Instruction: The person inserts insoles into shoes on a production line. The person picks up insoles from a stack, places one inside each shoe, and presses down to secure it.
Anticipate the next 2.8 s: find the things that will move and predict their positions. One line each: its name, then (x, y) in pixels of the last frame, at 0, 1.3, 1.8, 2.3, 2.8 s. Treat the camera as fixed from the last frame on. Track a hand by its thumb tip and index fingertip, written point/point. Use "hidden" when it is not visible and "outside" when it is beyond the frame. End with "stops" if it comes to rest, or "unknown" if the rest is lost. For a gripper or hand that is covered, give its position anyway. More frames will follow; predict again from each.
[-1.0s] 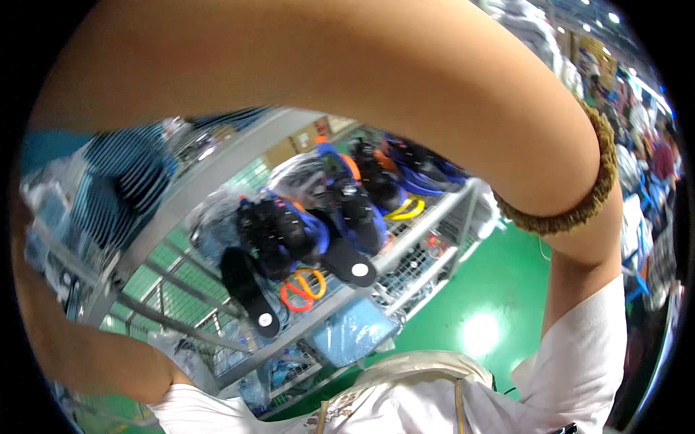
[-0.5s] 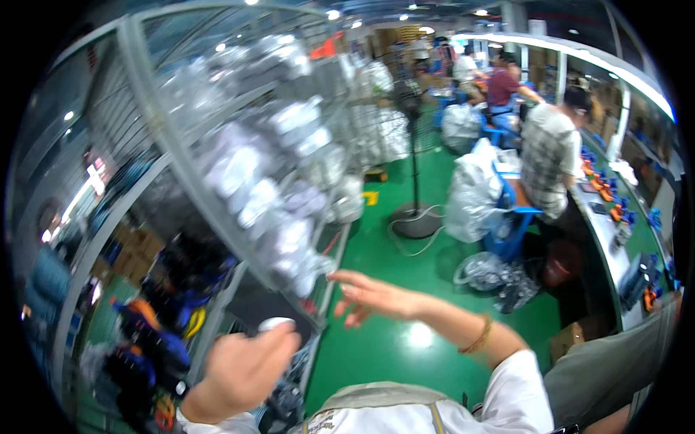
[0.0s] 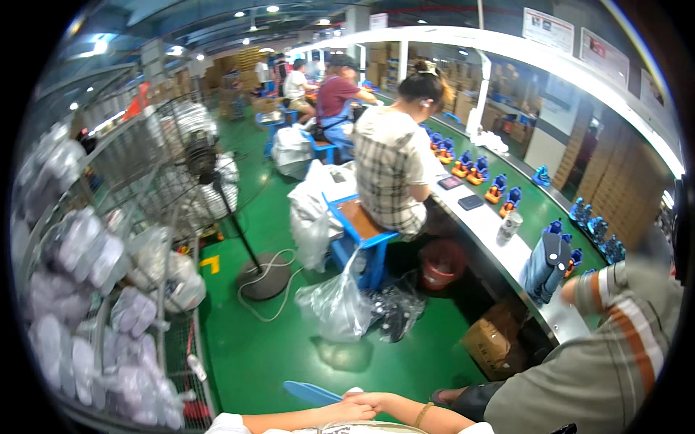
black insole with blue underside: (317, 395) (580, 234) (561, 220) (541, 235) (539, 236)
black and blue sneaker with orange sole: hidden (547, 208) (545, 222) (541, 221) (539, 220)
left hand: (369, 417)/(376, 413) (528, 213)/(528, 214) (552, 225)/(549, 224) (544, 224)/(540, 228) (544, 225)/(539, 227)
right hand: (340, 400)/(336, 402) (578, 237)/(582, 241) (560, 224)/(564, 223) (539, 237)/(540, 239) (538, 240)/(539, 243)

